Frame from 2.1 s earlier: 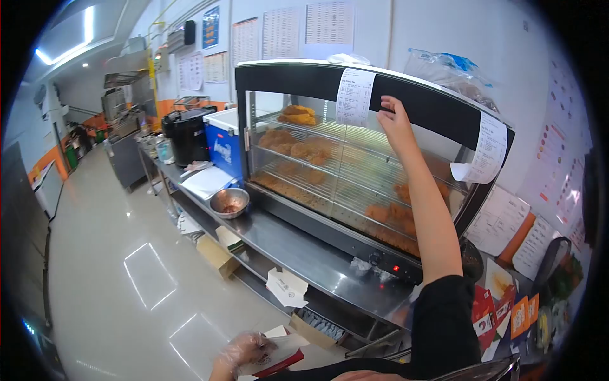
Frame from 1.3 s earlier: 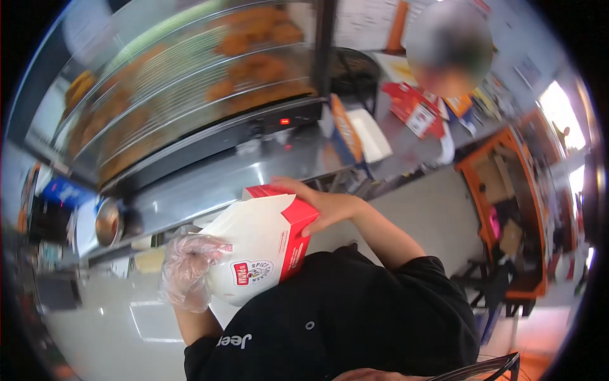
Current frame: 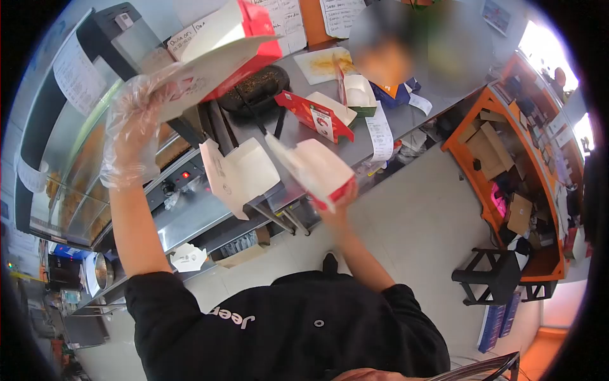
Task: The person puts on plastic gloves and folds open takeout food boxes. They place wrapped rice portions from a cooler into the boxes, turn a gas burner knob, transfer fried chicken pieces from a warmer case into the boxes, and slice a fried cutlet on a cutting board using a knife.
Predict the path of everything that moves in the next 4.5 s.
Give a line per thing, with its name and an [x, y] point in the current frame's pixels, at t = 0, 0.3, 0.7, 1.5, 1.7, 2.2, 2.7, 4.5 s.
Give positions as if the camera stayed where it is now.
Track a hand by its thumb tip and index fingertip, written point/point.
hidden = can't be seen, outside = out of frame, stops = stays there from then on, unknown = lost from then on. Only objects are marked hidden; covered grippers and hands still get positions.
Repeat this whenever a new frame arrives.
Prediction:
red and white takeout box: [316, 171] [285, 162] [281, 158] [272, 148] stops
red and white takeout box: [219, 52] [234, 94] [233, 121] [329, 224] [358, 216] [327, 186] [336, 162] [293, 149]
red and white takeout box: [217, 57] [239, 90] [231, 118] [326, 205] [283, 156] [124, 101] [117, 162] [135, 187]
green takeout box with red lid and receipt: [357, 92] [357, 92] [357, 92] [357, 92] [357, 92] [357, 92] [357, 92] [368, 121]
left hand: [163, 90]/[164, 77] [183, 119]/[185, 103] [163, 175]/[159, 152] [286, 195]/[283, 200] [196, 176]/[209, 152] [68, 182]/[59, 172] [70, 250]/[53, 240] [89, 246]/[84, 239]
right hand: [312, 200]/[354, 180] [293, 207]/[311, 177] [288, 178]/[299, 143] [370, 234]/[370, 188] [387, 221]/[388, 195] [346, 207]/[375, 181] [343, 181]/[377, 169] [405, 124]/[403, 121]

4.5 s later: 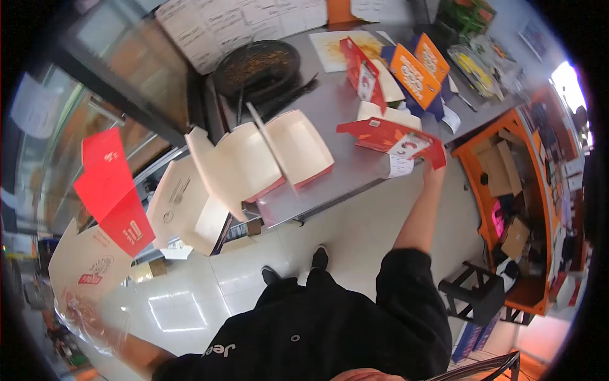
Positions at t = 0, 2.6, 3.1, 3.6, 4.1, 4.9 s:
red and white takeout box: [243, 164] [243, 164] [239, 161] [246, 132] [242, 125] [242, 125]
red and white takeout box: [297, 152] hidden [276, 90] [276, 90] [312, 81] [315, 80]
red and white takeout box: [107, 214] hidden hidden hidden [187, 192] [302, 143]

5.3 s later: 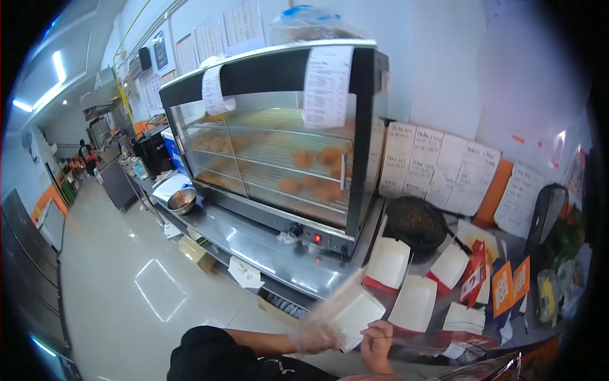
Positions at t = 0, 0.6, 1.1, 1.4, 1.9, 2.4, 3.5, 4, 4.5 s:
navy and orange takeout box: [352, 314] [373, 301] stops
white wrapped rice portion: hidden hidden hidden hidden hidden hidden [215, 154] [215, 155] [168, 122]
left hand: [334, 342]/[340, 337] [369, 344]/[385, 340] [344, 357]/[358, 362] [301, 354]/[315, 354] [210, 339]/[213, 330] [135, 247]/[135, 237] [166, 135]/[168, 135] [165, 134]/[168, 135] [164, 117]/[170, 120]
right hand: [366, 330]/[365, 328] [341, 94]/[355, 88] [344, 96]/[349, 105] [344, 106]/[349, 114] [342, 126]/[348, 134] [407, 210]/[425, 195] [215, 152]/[219, 152] [215, 154]/[218, 153] [188, 123]/[195, 128]

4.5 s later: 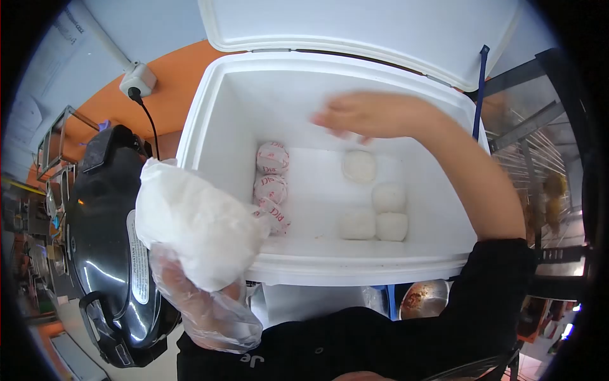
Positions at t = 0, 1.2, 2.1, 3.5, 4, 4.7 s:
white wrapped rice portion: [200, 224] [170, 242] [170, 226] [517, 331] [547, 252] [532, 245]
white wrapped rice portion: [359, 167] [229, 157] [263, 104] [476, 249] [514, 205] [492, 231]
white wrapped rice portion: [388, 197] [389, 198] hidden [506, 352] [527, 311] [549, 233]
rice portion in pink-printed wrapper: [272, 158] hidden hidden [513, 344] [532, 302] hidden
left hand: [151, 240]/[162, 174] [111, 251]/[117, 182] [129, 265]/[156, 185] [519, 330]/[527, 321] [549, 256]/[547, 244] [535, 247]/[529, 237]
right hand: [319, 131]/[334, 133] [392, 208]/[381, 184] [259, 223]/[263, 206] [508, 358]/[512, 345] [531, 313]/[531, 305] [552, 233]/[547, 228]

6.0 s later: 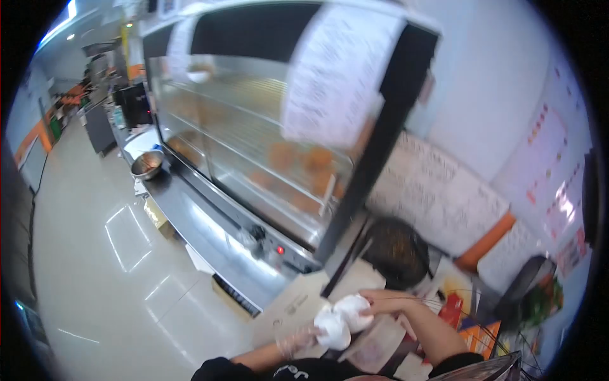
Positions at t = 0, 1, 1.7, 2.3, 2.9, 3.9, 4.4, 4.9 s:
navy and orange takeout box: [300, 314] [300, 314] [300, 314] [300, 314] [300, 314] [300, 314] [300, 314] [288, 344]
white wrapped rice portion: [332, 329] [340, 334] [341, 336] [341, 338] [329, 336] [298, 341] [297, 344] [287, 354]
white wrapped rice portion: [354, 311] hidden hidden hidden [344, 298] stops
left hand: [333, 334]/[345, 312] [338, 338]/[349, 316] [341, 338]/[349, 319] [341, 342]/[346, 323] [320, 343]/[328, 332] [285, 368]/[293, 364] [280, 373]/[284, 362] [280, 362]/[277, 351]
right hand: [359, 315]/[352, 299] [378, 210]/[403, 153] [333, 125]/[369, 73] [335, 124]/[368, 73] [338, 348]/[351, 325] [298, 350]/[307, 334] [304, 349]/[309, 336] [314, 354]/[312, 339]

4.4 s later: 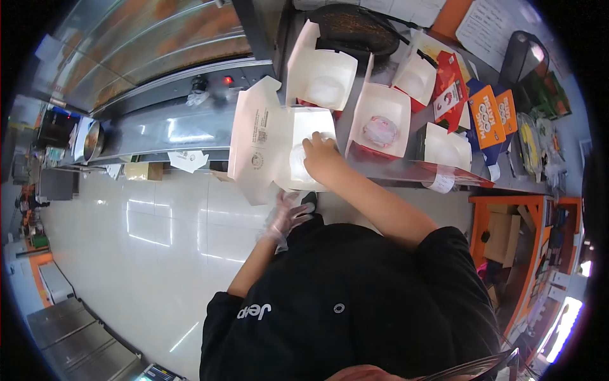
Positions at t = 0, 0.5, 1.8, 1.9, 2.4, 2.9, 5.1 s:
red and white takeout box: [321, 78] [321, 78] [343, 75] [340, 71] [335, 71] [335, 71] hidden
navy and orange takeout box: [290, 145] [291, 162] [325, 137] [330, 135] [309, 138] [309, 138] hidden
white wrapped rice portion: [303, 160] [298, 177] hidden hidden hidden hidden hidden
left hand: [303, 202]/[301, 189] [295, 189]/[289, 181] [318, 159]/[289, 145] [323, 162]/[288, 144] [205, 159]/[214, 136] [114, 88]/[129, 64] [71, 64]/[71, 59]
right hand: [311, 161]/[308, 144] [315, 150]/[303, 134] [363, 85]/[363, 81] [361, 80]/[356, 74] unknown

